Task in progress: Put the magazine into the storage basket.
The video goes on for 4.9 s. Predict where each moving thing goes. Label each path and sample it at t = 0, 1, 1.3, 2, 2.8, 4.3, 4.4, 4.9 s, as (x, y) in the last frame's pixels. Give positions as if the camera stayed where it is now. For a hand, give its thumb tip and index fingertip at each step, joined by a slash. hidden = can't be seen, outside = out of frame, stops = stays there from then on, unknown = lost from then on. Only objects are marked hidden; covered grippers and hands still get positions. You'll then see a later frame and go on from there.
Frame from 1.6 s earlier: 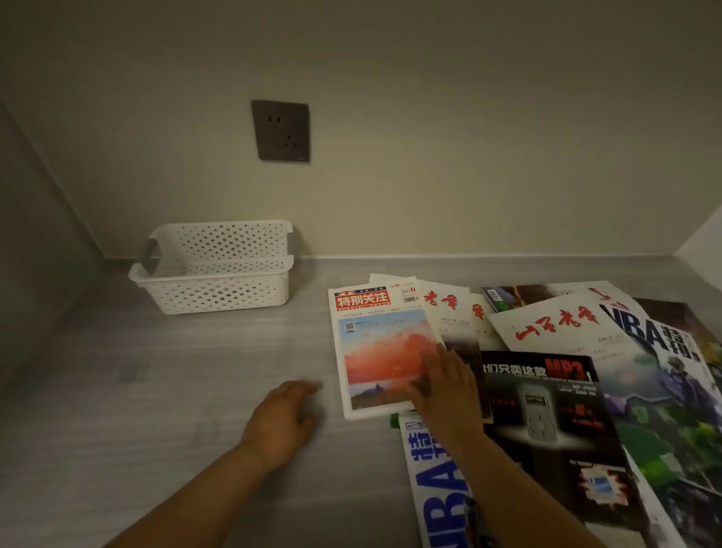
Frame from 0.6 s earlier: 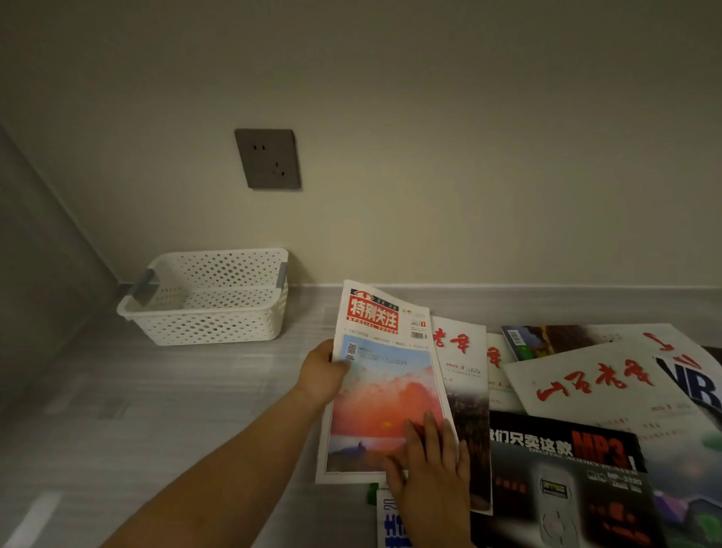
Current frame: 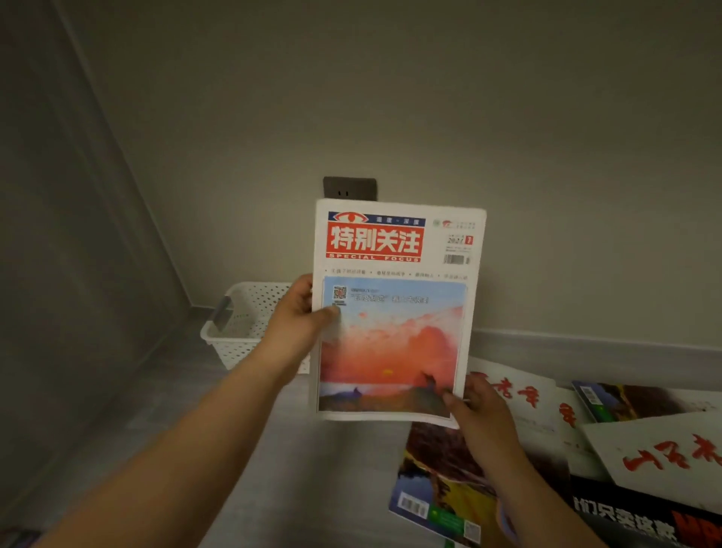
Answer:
Special Focus magazine with red sunset cover: (395, 313) (281, 261) (281, 268) stops
white magazine with autumn forest cover: (463, 454) (463, 454) (463, 454) (463, 454) (488, 465) (510, 461) (518, 467) (480, 409)
left hand: (336, 302)/(340, 282) (235, 249)/(236, 242) (237, 249)/(236, 242) (225, 250)/(223, 243) (387, 542)/(403, 537) (437, 490)/(440, 488) (435, 490)/(453, 494) (374, 499)/(395, 485)
right hand: (441, 391)/(439, 383) (329, 288)/(327, 293) (328, 286)/(327, 291) (338, 280)/(344, 273) outside/(556, 519) outside outside (528, 496)/(509, 473)

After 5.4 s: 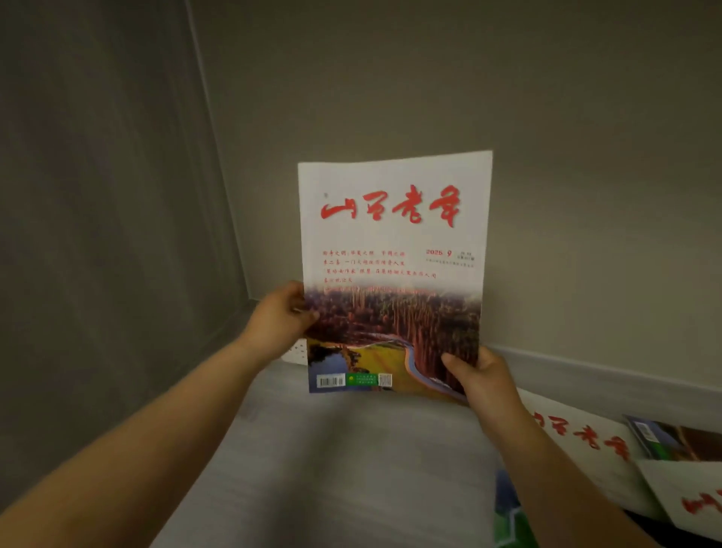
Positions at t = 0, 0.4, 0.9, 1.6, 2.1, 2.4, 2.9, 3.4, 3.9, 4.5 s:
white magazine with autumn forest cover: (393, 280) (356, 226) (338, 259) (347, 266) stops
black MP3 advert magazine: outside outside outside outside outside outside outside outside outside (632, 521)
left hand: (314, 310)/(316, 291) (291, 247)/(292, 238) (291, 276)/(295, 267) (296, 258)/(296, 257) (302, 263)/(299, 271) (289, 286)/(290, 277) (366, 442)/(379, 435) outside (638, 537)/(645, 526) (518, 397)/(535, 370)
right hand: (441, 353)/(439, 338) (392, 279)/(394, 278) (379, 285)/(378, 282) (392, 279)/(403, 273) (390, 281)/(393, 278) (400, 297)/(405, 288) (478, 409)/(467, 391) outside outside outside

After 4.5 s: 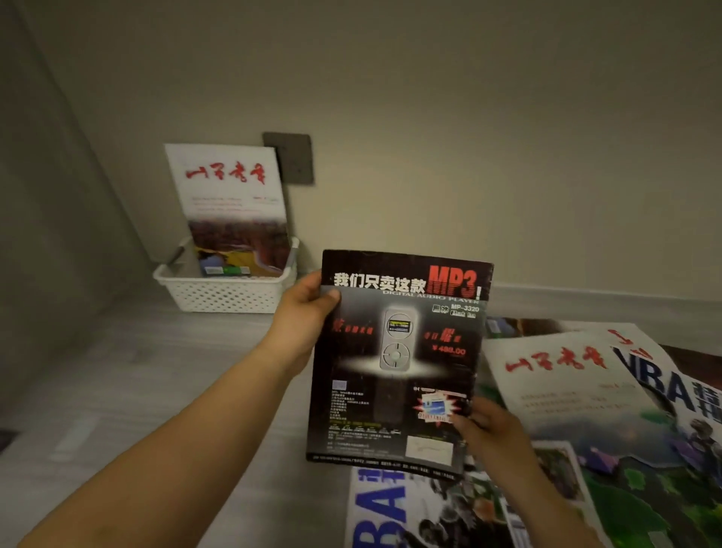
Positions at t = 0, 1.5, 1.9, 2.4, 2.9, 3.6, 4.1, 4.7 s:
black MP3 advert magazine: (397, 364) (228, 217) stops
NBA magazine with blue title and four players: (434, 514) (434, 514) (434, 514) (434, 514) (434, 514) outside outside (402, 478)
left hand: (336, 293)/(349, 270) (175, 198)/(162, 181) (185, 213)/(179, 194) (209, 269)/(214, 266) (357, 411)/(362, 403) (435, 465)/(429, 447) (410, 460)/(415, 462) (355, 358)/(360, 340)
right hand: (451, 420)/(443, 412) (259, 250)/(271, 237) (254, 246)/(268, 220) (294, 283)/(303, 261) (474, 452)/(480, 429) (515, 539)/(507, 514) (505, 502)/(514, 466) (402, 384)/(395, 369)

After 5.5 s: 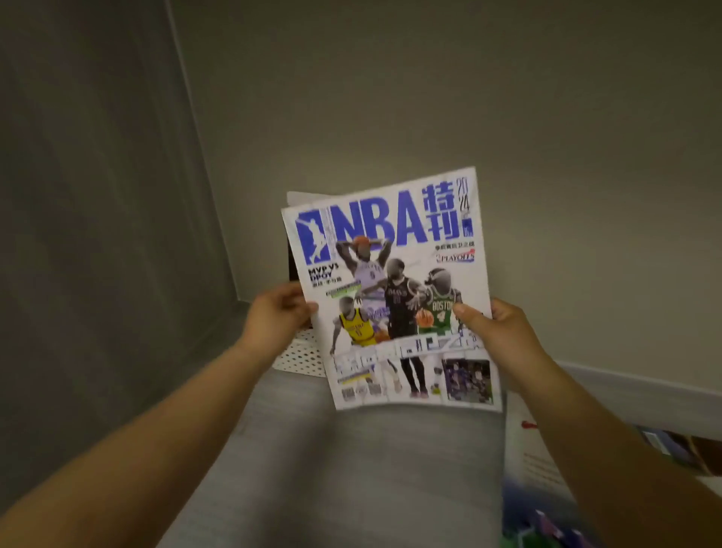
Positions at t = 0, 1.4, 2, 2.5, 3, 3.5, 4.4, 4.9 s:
NBA magazine with blue title and four players: (395, 292) (345, 269) (343, 267) (343, 266) (337, 264) stops
white magazine with lotus pond cover: (541, 486) (541, 486) (541, 486) (541, 486) (541, 486) (541, 486) (568, 510) (549, 426)
left hand: (312, 304)/(315, 290) (291, 267)/(293, 262) (286, 265)/(292, 262) (292, 270)/(295, 260) (298, 307)/(303, 293) (482, 487)/(483, 475) (553, 437)/(546, 430) (520, 396)/(523, 376)
right hand: (451, 306)/(446, 301) (386, 290)/(394, 286) (386, 285)/(395, 284) (386, 295)/(392, 286) (424, 339)/(425, 324) outside outside (632, 543)/(652, 513)

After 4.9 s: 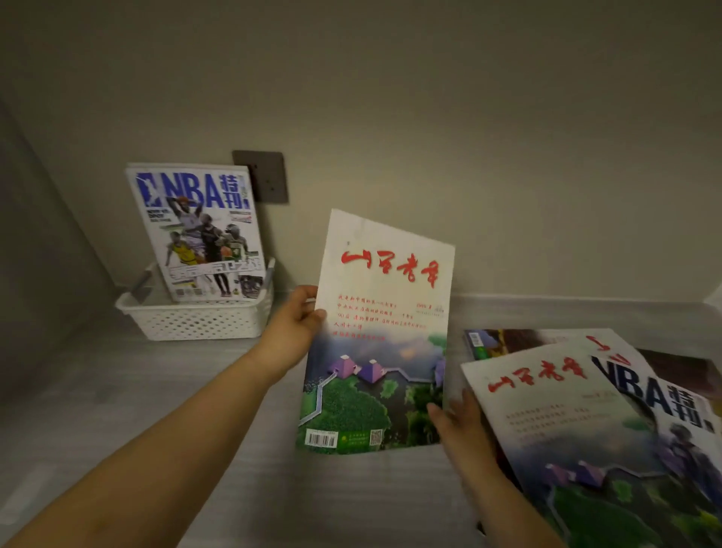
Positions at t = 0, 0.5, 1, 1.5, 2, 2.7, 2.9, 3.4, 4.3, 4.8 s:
white magazine with lotus pond cover: (380, 337) (296, 289) (225, 195) (209, 218) (234, 250) (229, 240) (227, 240) (216, 241) stops
white magazine with lotus pond cover: (587, 458) (587, 458) (587, 458) (587, 458) (587, 458) (587, 458) (587, 458) (587, 458) (587, 458) (569, 453)
left hand: (318, 307)/(327, 293) (167, 266)/(169, 248) (99, 176)/(88, 159) (106, 207)/(98, 195) (143, 234)/(138, 228) (144, 226)/(155, 224) (145, 227)/(154, 223) (164, 293)/(170, 274) (474, 399)/(454, 383) (503, 387)/(497, 368)
right hand: (424, 404)/(448, 383) (309, 341)/(304, 332) (245, 239)/(246, 241) (231, 252)/(226, 255) (256, 264)/(252, 264) (248, 260)/(261, 237) (243, 261)/(261, 235) (269, 300)/(274, 280) (628, 517)/(638, 476) (631, 524)/(637, 480)

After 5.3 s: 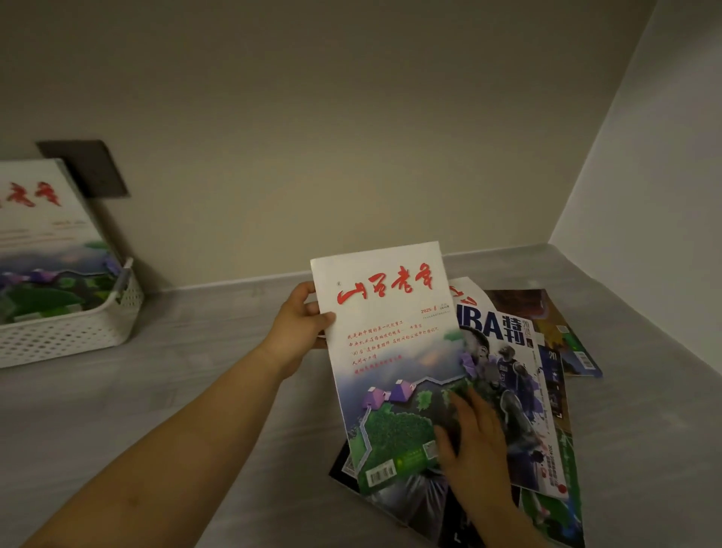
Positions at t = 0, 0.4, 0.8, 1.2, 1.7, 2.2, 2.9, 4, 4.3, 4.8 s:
white magazine with lotus pond cover: (397, 364) (333, 305) (201, 276) (88, 216) (73, 243) (111, 260) (104, 248) (73, 256) stops
left hand: (331, 314)/(329, 289) (204, 264)/(197, 238) outside outside outside outside outside (55, 381)/(57, 378) (196, 405)/(203, 404) (398, 378)/(393, 359)
right hand: (434, 421)/(447, 385) (367, 353)/(385, 313) (211, 328)/(209, 331) (84, 268)/(85, 266) (67, 265)/(70, 271) (106, 270)/(108, 265) (78, 266)/(107, 231) (207, 329)/(207, 317) (383, 372)/(387, 355) (475, 410)/(497, 379)

